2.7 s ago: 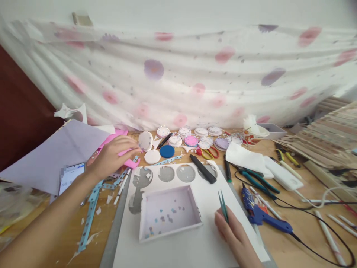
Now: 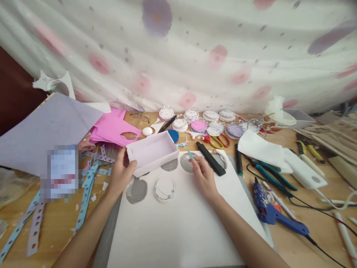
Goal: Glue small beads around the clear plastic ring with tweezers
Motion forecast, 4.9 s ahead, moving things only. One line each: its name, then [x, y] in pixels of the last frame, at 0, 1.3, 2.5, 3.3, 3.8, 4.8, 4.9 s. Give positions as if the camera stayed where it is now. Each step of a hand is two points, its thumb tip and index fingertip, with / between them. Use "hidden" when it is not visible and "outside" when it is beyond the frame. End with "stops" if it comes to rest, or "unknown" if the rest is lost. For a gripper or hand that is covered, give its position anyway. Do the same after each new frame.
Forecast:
pale lilac bead box: [152, 153] [160, 160] [163, 161] [165, 161] [161, 158] [161, 152] [161, 152]
teal tweezers: [192, 156] [188, 171] [166, 171] [170, 169] [195, 170] [205, 171] [205, 172]
left hand: [136, 157]/[132, 145] [142, 169]/[130, 149] [144, 171]/[134, 151] [144, 172]/[135, 151] [143, 163]/[135, 147] [160, 196]/[155, 170] [155, 192]/[156, 167]
right hand: [193, 162]/[191, 162] [189, 171]/[189, 172] [169, 171]/[163, 173] [174, 169]/[168, 170] [195, 168]/[194, 170] [205, 169]/[203, 170] [206, 169]/[203, 170]

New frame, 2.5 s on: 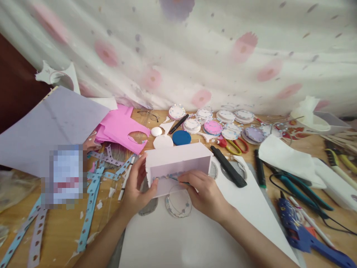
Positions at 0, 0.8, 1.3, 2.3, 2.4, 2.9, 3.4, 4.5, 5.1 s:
pale lilac bead box: [177, 168] [179, 167] [174, 163] [173, 156] stops
teal tweezers: [181, 181] [188, 180] [217, 182] [232, 185] [232, 187] [230, 186] [240, 207] [162, 246] [164, 237]
white disc with beaded clear ring: [178, 203] [178, 203] [178, 203] [181, 196] [179, 196] [180, 195] [184, 199] stops
blue hot glue gun: [304, 234] [304, 234] [304, 234] [304, 234] [304, 234] [304, 234] [304, 234] [298, 230] outside
left hand: [156, 178]/[145, 155] [155, 179]/[146, 156] [154, 169]/[145, 150] [173, 208]/[169, 178] [167, 203]/[170, 175] [172, 204]/[178, 180] [158, 212]/[159, 196] [171, 230]/[162, 249] [176, 229]/[161, 239]
right hand: [186, 181]/[179, 183] [193, 180]/[186, 182] [218, 181]/[216, 182] [234, 185]/[228, 183] [234, 185]/[227, 184] [232, 185]/[226, 184] [242, 207]/[239, 208] [327, 250]/[318, 228] [340, 249]/outside

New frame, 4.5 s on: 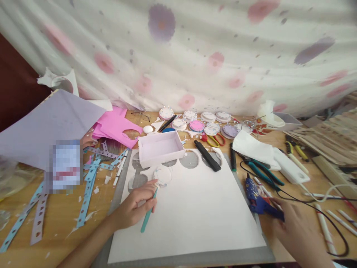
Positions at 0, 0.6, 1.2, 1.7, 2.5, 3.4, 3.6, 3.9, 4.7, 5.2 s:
teal tweezers: [149, 211] [151, 206] [157, 211] [162, 210] [163, 211] [161, 211] [160, 212] [161, 224] [185, 224] [202, 207]
blue hot glue gun: [261, 204] [303, 209] [211, 192] [209, 194] [209, 196] [240, 197] [246, 197] [253, 193] [251, 202] [251, 202]
left hand: [156, 199]/[149, 214] [161, 200]/[149, 207] [171, 196]/[159, 217] [171, 196]/[162, 216] [171, 197]/[164, 216] [169, 196]/[162, 215] [169, 195]/[161, 214] [170, 205]/[162, 228] [185, 199]/[176, 220] [171, 204]/[167, 217]
right hand: [277, 213]/[272, 199] [276, 204]/[292, 197] [201, 192]/[207, 183] stops

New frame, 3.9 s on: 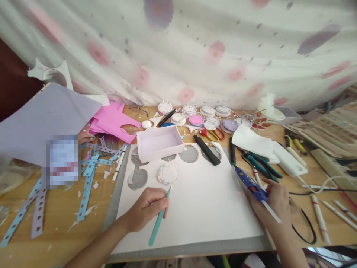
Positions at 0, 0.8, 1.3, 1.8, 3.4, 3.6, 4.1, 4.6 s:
teal tweezers: [160, 217] [184, 216] [201, 200] [192, 193] [188, 194] stops
blue hot glue gun: [251, 185] [249, 194] stops
left hand: [169, 198]/[162, 220] [184, 192]/[176, 212] [170, 197]/[166, 210] [161, 197]/[170, 189] [160, 192]/[168, 187] stops
right hand: [251, 190]/[261, 180] [184, 213]/[183, 218] [193, 191]/[204, 198] [185, 189]/[192, 188] [185, 195]/[189, 191] [186, 195]/[190, 193] stops

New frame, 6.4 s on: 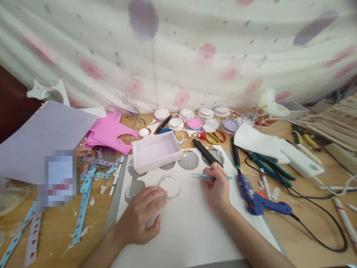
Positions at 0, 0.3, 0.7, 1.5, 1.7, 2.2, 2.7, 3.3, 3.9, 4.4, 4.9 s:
teal tweezers: [211, 177] [212, 177] [209, 173] [178, 165] [173, 167] [182, 162] [204, 168] [204, 171] stops
left hand: [156, 213]/[169, 204] [141, 193]/[144, 192] [144, 162]/[145, 163] [146, 174]/[152, 174] [146, 176]/[152, 175] [146, 174]/[152, 174] [148, 163]/[151, 161] [166, 197]/[174, 171] [174, 197]/[166, 162] [169, 189]/[165, 168] [164, 185]/[156, 164]
right hand: [208, 171]/[216, 175] [208, 171]/[217, 174] [208, 169]/[215, 173] [172, 165]/[175, 163] [168, 166]/[171, 166] [178, 162]/[191, 163] [201, 166]/[217, 170] [200, 168]/[217, 172] stops

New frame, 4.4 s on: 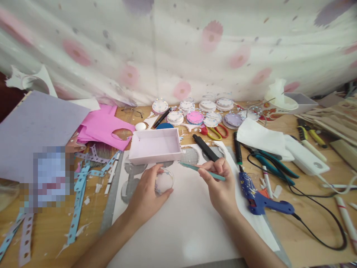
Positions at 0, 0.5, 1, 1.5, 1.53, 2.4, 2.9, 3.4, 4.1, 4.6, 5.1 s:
teal tweezers: [205, 172] [204, 174] [189, 192] [187, 194] [187, 194] [192, 188] [160, 237] [132, 261] [150, 239] [157, 219] [159, 220]
blue hot glue gun: [260, 202] [260, 202] [260, 202] [260, 202] [260, 202] [260, 202] [260, 202] [257, 200] [275, 197] [211, 183] [207, 190]
left hand: [167, 187]/[163, 166] [161, 186]/[152, 163] [155, 191]/[159, 190] [154, 190]/[162, 189] [154, 190]/[162, 189] [151, 188]/[157, 184] [159, 219]/[164, 243] [132, 223]/[134, 253] [155, 209]/[152, 237] [162, 198]/[158, 220] [165, 201]/[155, 220]
right hand: [200, 168]/[218, 173] [200, 170]/[218, 174] [185, 189]/[206, 191] [184, 193]/[204, 193] [184, 192]/[204, 193] [189, 186]/[209, 191] [172, 247]/outside [273, 216]/[265, 198] [246, 191]/[263, 186] [200, 187]/[207, 182] [201, 189]/[206, 183]

